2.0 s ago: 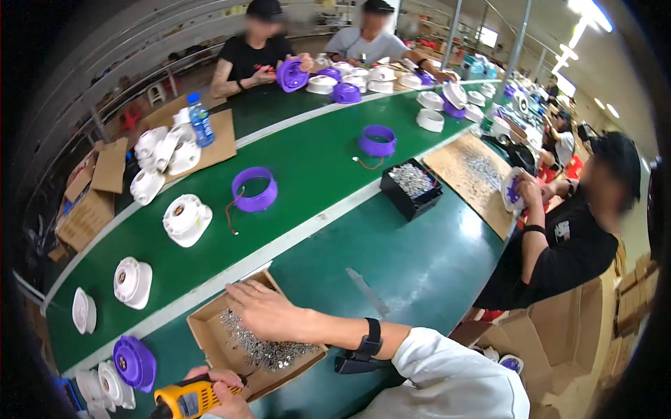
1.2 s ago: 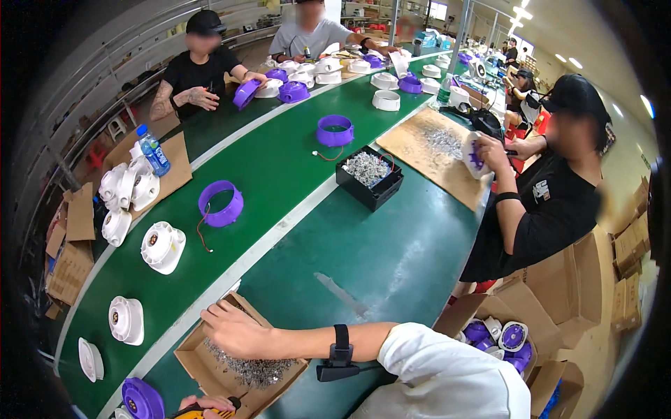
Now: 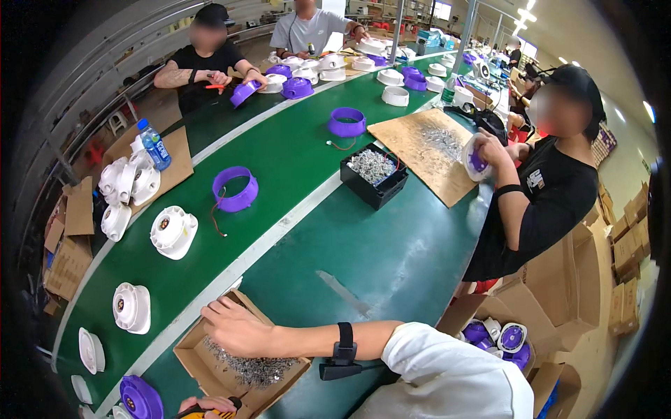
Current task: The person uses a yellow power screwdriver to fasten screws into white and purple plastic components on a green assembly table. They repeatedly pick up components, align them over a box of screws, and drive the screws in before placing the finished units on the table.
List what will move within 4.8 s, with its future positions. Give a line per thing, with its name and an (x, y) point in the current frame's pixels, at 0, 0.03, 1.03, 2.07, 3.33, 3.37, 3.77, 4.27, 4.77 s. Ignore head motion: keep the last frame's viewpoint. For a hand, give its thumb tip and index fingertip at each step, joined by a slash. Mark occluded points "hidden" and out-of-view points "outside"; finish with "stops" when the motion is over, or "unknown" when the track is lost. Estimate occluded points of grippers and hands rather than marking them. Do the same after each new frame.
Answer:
yellow power screwdriver: (207, 415) (206, 415) (202, 414) (197, 417) outside outside outside outside outside
left hand: (210, 412)/(189, 399) (210, 412)/(188, 399) (209, 413)/(192, 400) (209, 415)/(188, 400) (206, 414)/(188, 400) (208, 413)/(189, 399) (221, 411)/(199, 398) (231, 404)/(207, 396) (234, 399)/(209, 393)

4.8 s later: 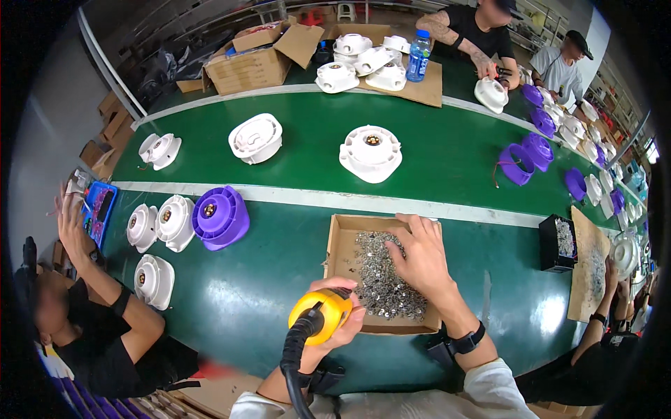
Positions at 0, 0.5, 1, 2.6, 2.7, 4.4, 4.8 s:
yellow power screwdriver: (321, 314) (325, 314) (305, 311) (300, 311) (300, 311) (356, 321) (364, 329)
white plastic housing: (256, 138) (256, 138) (256, 138) (256, 138) (256, 138) (322, 129) (342, 151)
left hand: (366, 307)/(344, 282) (366, 307)/(345, 284) (360, 310)/(336, 281) (351, 311)/(329, 281) (352, 311)/(330, 281) (373, 313)/(359, 291) (382, 316)/(369, 295)
right hand: (394, 244)/(396, 232) (393, 243)/(397, 232) (393, 245)/(398, 235) (398, 233)/(398, 225) (402, 223)/(401, 217) (329, 124)/(331, 127) (363, 168)/(368, 171)

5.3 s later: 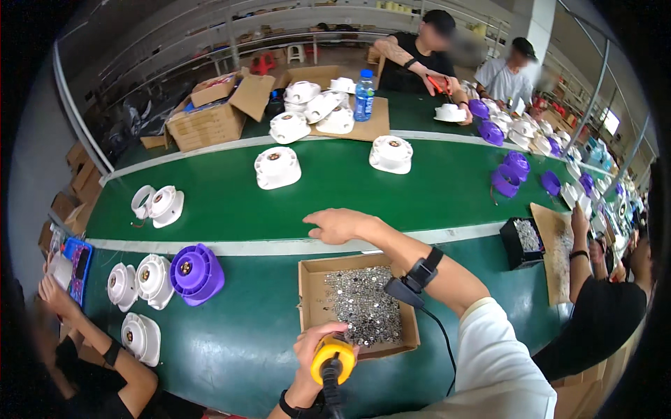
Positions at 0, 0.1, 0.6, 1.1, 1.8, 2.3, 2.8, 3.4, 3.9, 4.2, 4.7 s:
yellow power screwdriver: (332, 359) (326, 359) (287, 348) (286, 349) (325, 337) (332, 337) (340, 338) (338, 338) (322, 335) stops
left hand: (357, 343)/(342, 328) (353, 342)/(336, 327) (332, 341)/(310, 318) (336, 344)/(308, 318) (333, 340)/(308, 313) (337, 340)/(312, 315) (336, 339)/(312, 315) (337, 340)/(313, 314) (328, 337)/(308, 315) (331, 339)/(311, 316) (333, 340)/(313, 316)
right hand: (314, 235)/(311, 219) (322, 247)/(317, 233) (355, 284)/(359, 251) stops

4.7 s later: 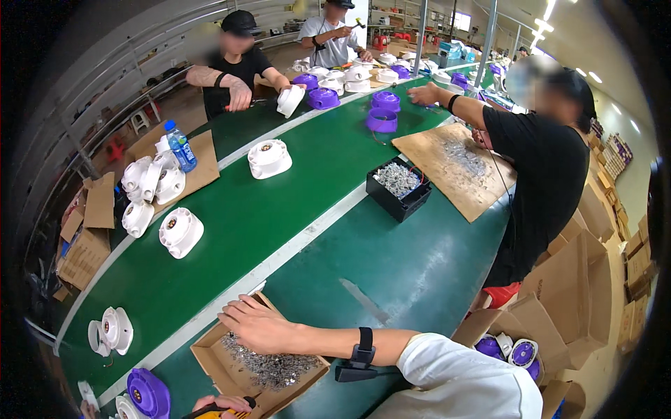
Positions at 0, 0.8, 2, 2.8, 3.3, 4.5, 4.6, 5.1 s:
yellow power screwdriver: (218, 412) (210, 417) outside (255, 408) (244, 406) (210, 414) (207, 414) (196, 415)
white plastic ring with red wire: (97, 337) (97, 337) (97, 337) (97, 337) (97, 337) (85, 301) (81, 268) (256, 343)
left hand: (226, 413)/(208, 397) (228, 415)/(206, 397) (241, 412)/(216, 399) (264, 397)/(238, 389) (254, 397)/(228, 392) (220, 415)/(206, 400) (219, 416)/(207, 401) (219, 405)/(209, 393)
right hand: (240, 340)/(223, 315) (240, 341)/(222, 313) (242, 339)/(224, 313) (246, 338)/(222, 313) (172, 334)/(158, 319) (105, 319)/(103, 314) (100, 297)/(95, 291) (274, 368)/(273, 362)

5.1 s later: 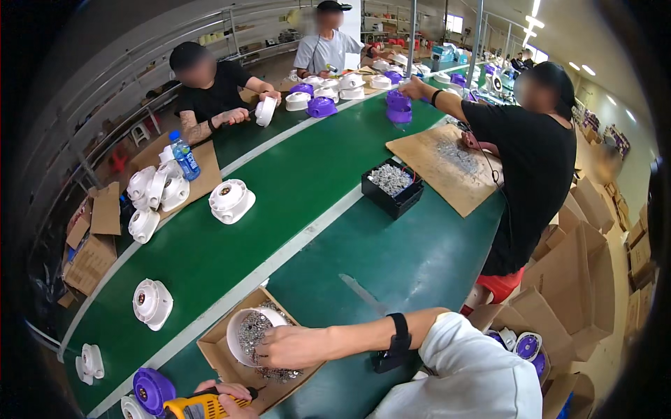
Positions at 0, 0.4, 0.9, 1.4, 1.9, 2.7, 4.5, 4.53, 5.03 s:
yellow power screwdriver: (199, 406) outside (190, 362) (190, 352) (188, 347) (189, 370) outside outside (175, 414)
white plastic ring with red wire: (257, 336) (262, 333) (270, 329) (270, 329) (271, 329) (270, 332) (264, 349) (264, 350) (259, 347)
left hand: (221, 395)/(212, 385) (200, 401)/(178, 373) (229, 344)/(210, 326) (229, 338)/(213, 322) (229, 339)/(216, 318) (224, 359)/(206, 337) outside/(172, 400) outside/(173, 398) (210, 398)/(190, 369)
right hand: (276, 362)/(274, 356) (285, 358)/(287, 351) (289, 357)/(295, 348) (291, 357)/(295, 349) (290, 355)/(294, 349) (289, 358)/(288, 350) (296, 355)/(288, 352) (295, 356)/(288, 352) (284, 371)/(285, 368)

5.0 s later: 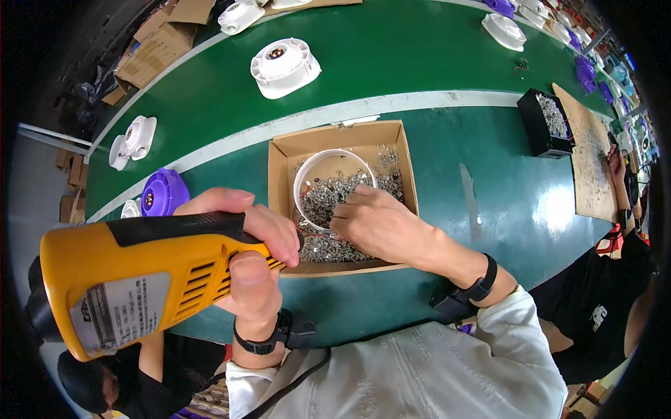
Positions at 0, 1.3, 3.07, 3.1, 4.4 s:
yellow power screwdriver: (152, 279) (152, 247) (186, 240) (184, 241) (187, 252)
left hand: (243, 273)/(228, 185) (285, 231)/(261, 188) (297, 245)/(273, 169) (296, 242)/(275, 170) (316, 248)/(296, 190)

